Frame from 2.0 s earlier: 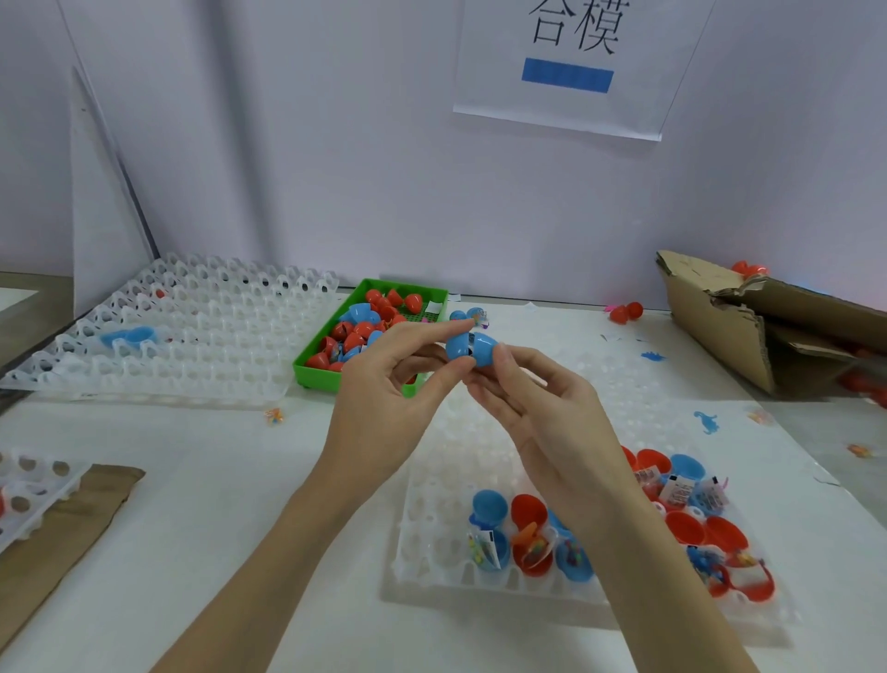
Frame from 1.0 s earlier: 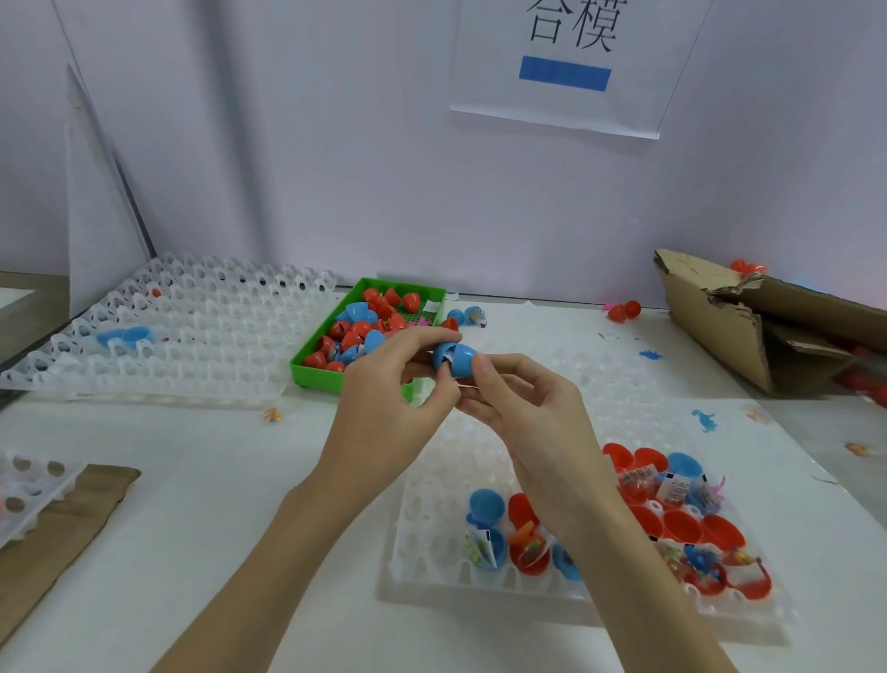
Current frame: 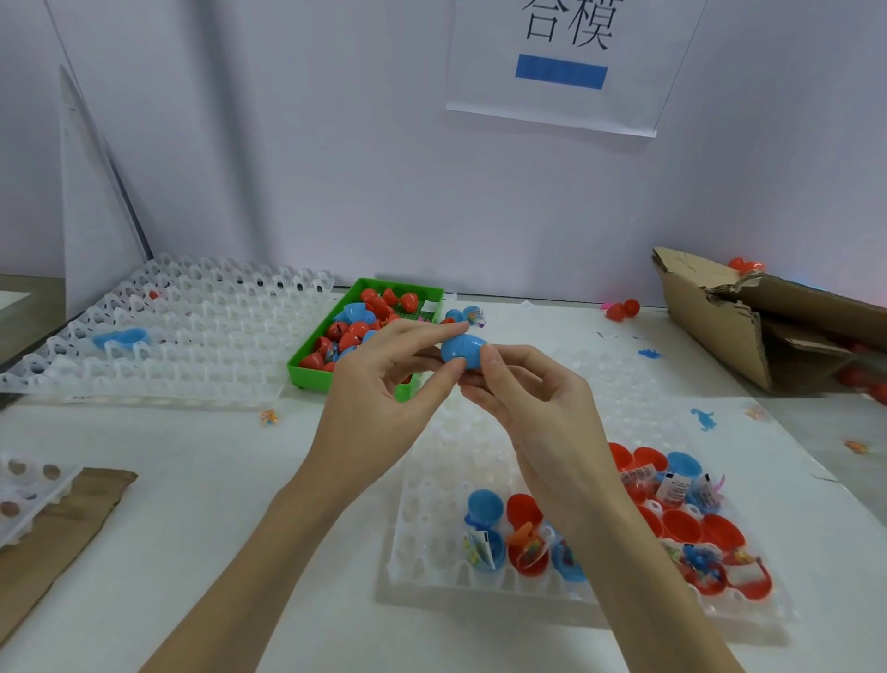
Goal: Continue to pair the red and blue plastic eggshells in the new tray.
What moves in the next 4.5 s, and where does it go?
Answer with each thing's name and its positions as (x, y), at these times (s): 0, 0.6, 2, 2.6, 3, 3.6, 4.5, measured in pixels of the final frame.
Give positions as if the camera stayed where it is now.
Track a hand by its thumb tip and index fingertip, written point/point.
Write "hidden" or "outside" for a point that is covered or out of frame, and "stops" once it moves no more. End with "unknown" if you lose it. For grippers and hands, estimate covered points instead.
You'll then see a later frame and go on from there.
left hand: (455, 364)/(461, 320) (465, 351)/(467, 296) (466, 373)/(466, 311) (462, 378)/(473, 322) (455, 369)/(465, 320) (479, 362)/(481, 335) (479, 380)/(470, 308)
right hand: (490, 346)/(475, 347) (475, 346)/(444, 341) (480, 356)/(463, 357) (482, 340)/(439, 351) (487, 348)/(445, 348) (470, 352)/(426, 355) (463, 354)/(424, 344)

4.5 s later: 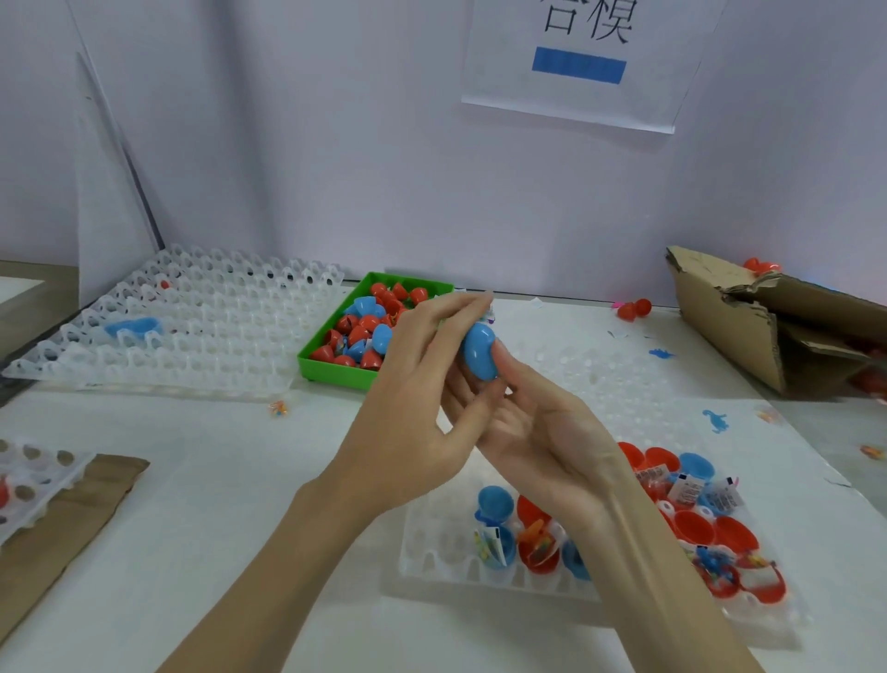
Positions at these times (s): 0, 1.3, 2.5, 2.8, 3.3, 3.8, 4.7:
left hand: (493, 375)/(485, 302) (458, 337)/(484, 317) (480, 354)/(480, 321) (478, 347)/(487, 299) (446, 327)/(469, 289) (374, 310)/(425, 335) (499, 403)/(509, 419)
right hand: (477, 348)/(437, 338) (493, 347)/(469, 342) (491, 345)/(486, 315) (489, 351)/(472, 325) (496, 347)/(475, 335) (633, 296)/(601, 278) (579, 367)/(550, 365)

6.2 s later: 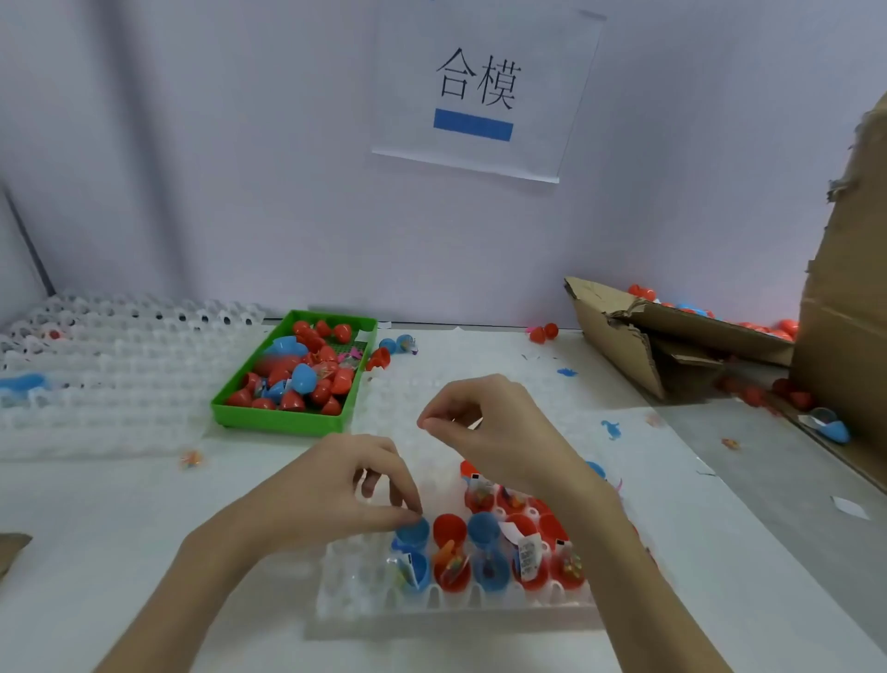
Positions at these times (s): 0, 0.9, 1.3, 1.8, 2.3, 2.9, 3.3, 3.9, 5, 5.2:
blue plastic egg: (410, 552) (382, 452) (368, 442) (360, 438) (377, 441) (398, 430) (414, 440) (405, 439) (421, 452) (375, 423)
folded white paper slip: (409, 569) (409, 569) (404, 519) (399, 470) (396, 433) (400, 427) (398, 425) hidden hidden hidden
left hand: (423, 518)/(426, 508) (360, 439)/(356, 440) (347, 429)/(347, 432) (335, 425)/(337, 428) (352, 426)/(373, 431) (389, 413)/(403, 417) (401, 420)/(420, 426) (395, 414)/(400, 410) (412, 429)/(411, 424) (362, 406)/(360, 406)
right hand: (428, 415)/(418, 416) (395, 466)/(399, 434) (361, 500)/(368, 469) (371, 549)/(365, 549) (410, 424)/(411, 423) (415, 420)/(421, 418) (416, 411)/(422, 413) (406, 450)/(410, 426) (425, 422)/(419, 413) (391, 464)/(393, 464)

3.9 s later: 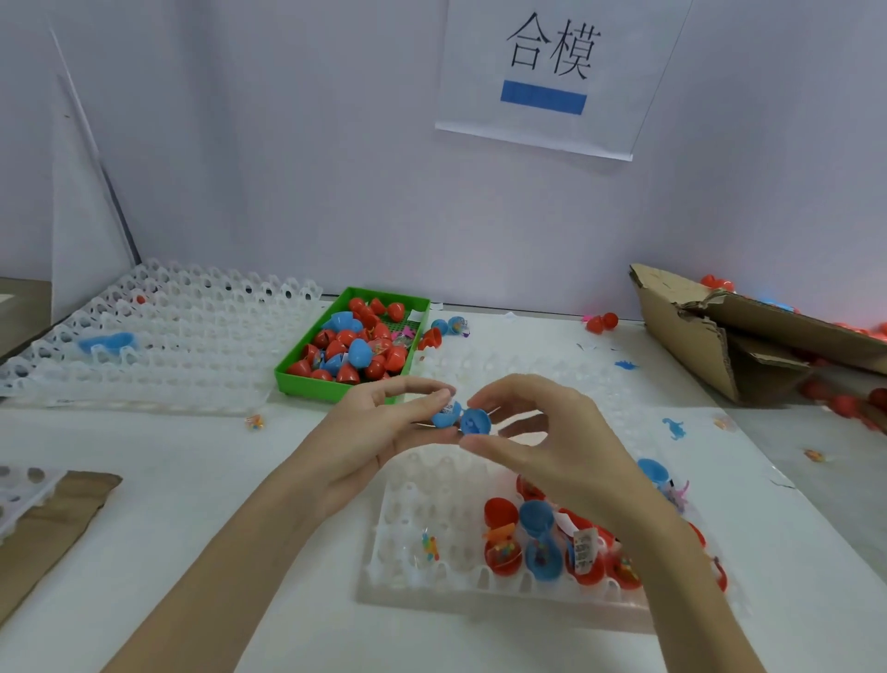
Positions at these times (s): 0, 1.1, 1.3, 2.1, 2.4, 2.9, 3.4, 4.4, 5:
blue plastic egg: (462, 419) (477, 433) (430, 400) (465, 401) (473, 412) (469, 411) (476, 393) (467, 387) (468, 376)
small multicolored toy: (430, 547) (430, 547) (430, 547) (480, 388) (480, 393) hidden hidden hidden hidden
left hand: (453, 393)/(456, 390) (469, 409)/(468, 404) (418, 382)/(416, 383) (461, 400)/(461, 388) (470, 409)/(471, 394) (471, 411)/(460, 401) (462, 391)/(462, 384) (458, 387)/(460, 375) (466, 394)/(465, 352)
right hand: (463, 429)/(466, 406) (481, 403)/(475, 394) (447, 442)/(449, 442) (487, 386)/(495, 377) (486, 388)/(493, 382) (474, 400)/(478, 398) (513, 365)/(500, 337) (464, 389)/(470, 365) (479, 378)/(478, 358)

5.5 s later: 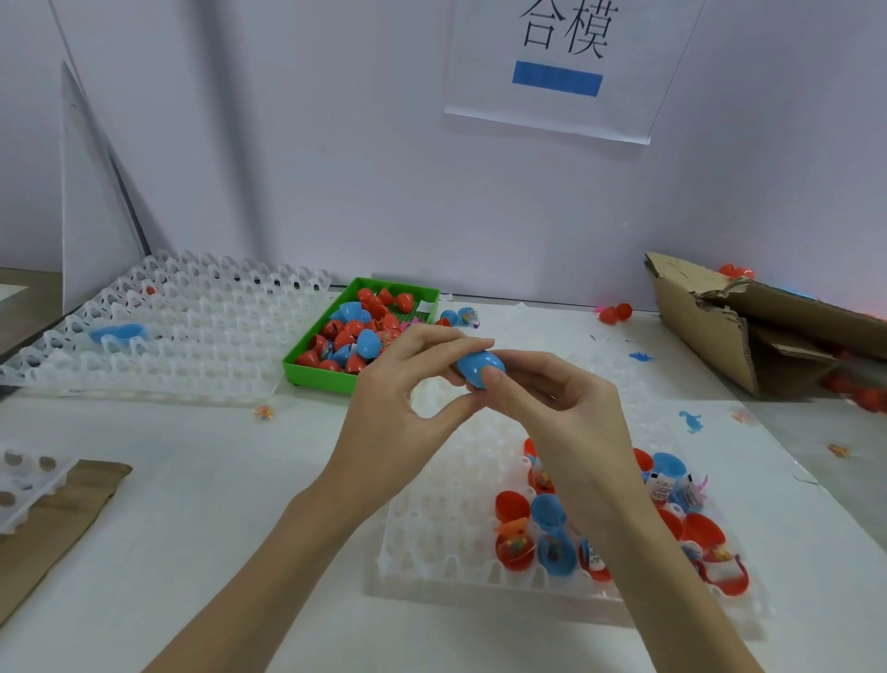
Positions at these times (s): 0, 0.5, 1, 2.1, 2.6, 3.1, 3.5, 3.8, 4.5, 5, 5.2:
blue plastic egg: (480, 369) (467, 373) (471, 370) (467, 375) (472, 373) (477, 362) (483, 366) (504, 348) hidden hidden hidden
red plastic egg: (536, 469) (536, 469) (536, 469) (536, 469) (536, 469) (536, 469) (536, 469) (536, 469) (536, 469) (544, 466) (547, 444)
left hand: (483, 391)/(483, 337) (484, 388)/(492, 348) (492, 393)/(491, 322) (475, 382)/(484, 360) (477, 377)/(487, 351) (477, 385)/(477, 330) (473, 389)/(480, 337) (455, 363)/(456, 297) (427, 354)/(444, 369) (474, 412)/(485, 426) (496, 424)/(501, 408)
right hand: (488, 369)/(492, 348) (477, 369)/(459, 362) (486, 360)/(444, 365) (487, 360)/(438, 368) (493, 357)/(449, 363) (493, 350)/(479, 340) (501, 361)/(488, 357) (519, 339)/(503, 340) (646, 348)/(623, 351) (532, 436)/(531, 433) (539, 413)/(542, 417)

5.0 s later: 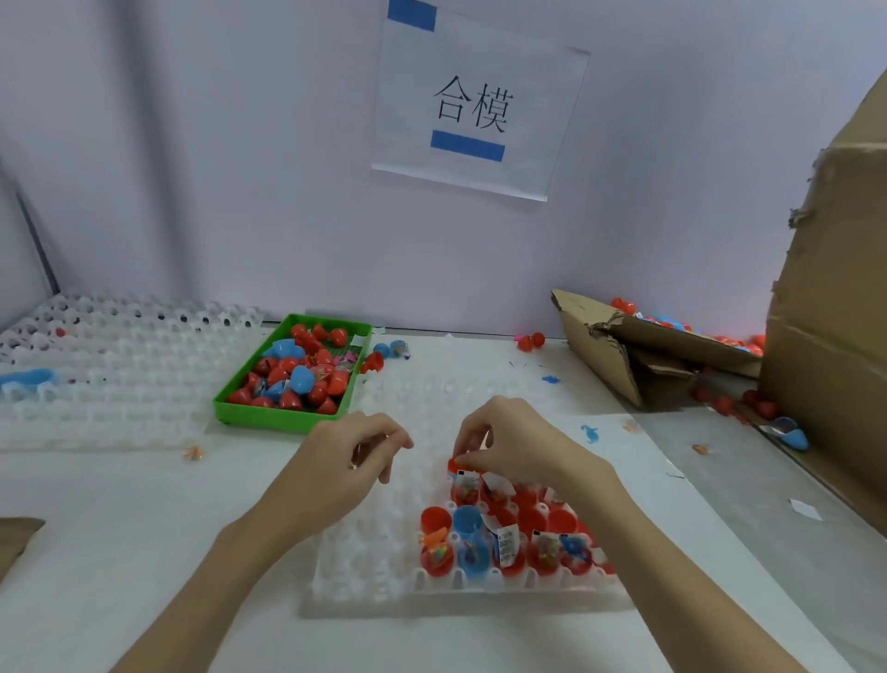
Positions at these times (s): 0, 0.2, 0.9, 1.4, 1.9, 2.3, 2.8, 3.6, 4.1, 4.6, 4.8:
red plastic egg: (464, 482) (466, 462) (407, 405) (398, 408) (399, 402) (393, 399) (378, 379) (373, 378) (372, 385) (383, 392) (382, 390)
left hand: (401, 438)/(411, 449) (420, 447)/(423, 433) (405, 425)/(403, 394) (391, 406)/(394, 390) (394, 405)/(390, 390) (398, 408)/(384, 383) (382, 386)/(388, 341) (380, 387)/(388, 355) (368, 372)/(392, 363) (378, 382)/(405, 365) (395, 407)/(397, 349)
right hand: (455, 456)/(454, 454) (460, 435)/(463, 438) (419, 391)/(415, 382) (401, 397)/(400, 381) (400, 401)/(399, 381) (400, 394)/(401, 380) (390, 393)/(388, 376) (390, 391)/(384, 373) (390, 385)/(383, 382) (392, 381)/(371, 369) (396, 384)/(377, 367)

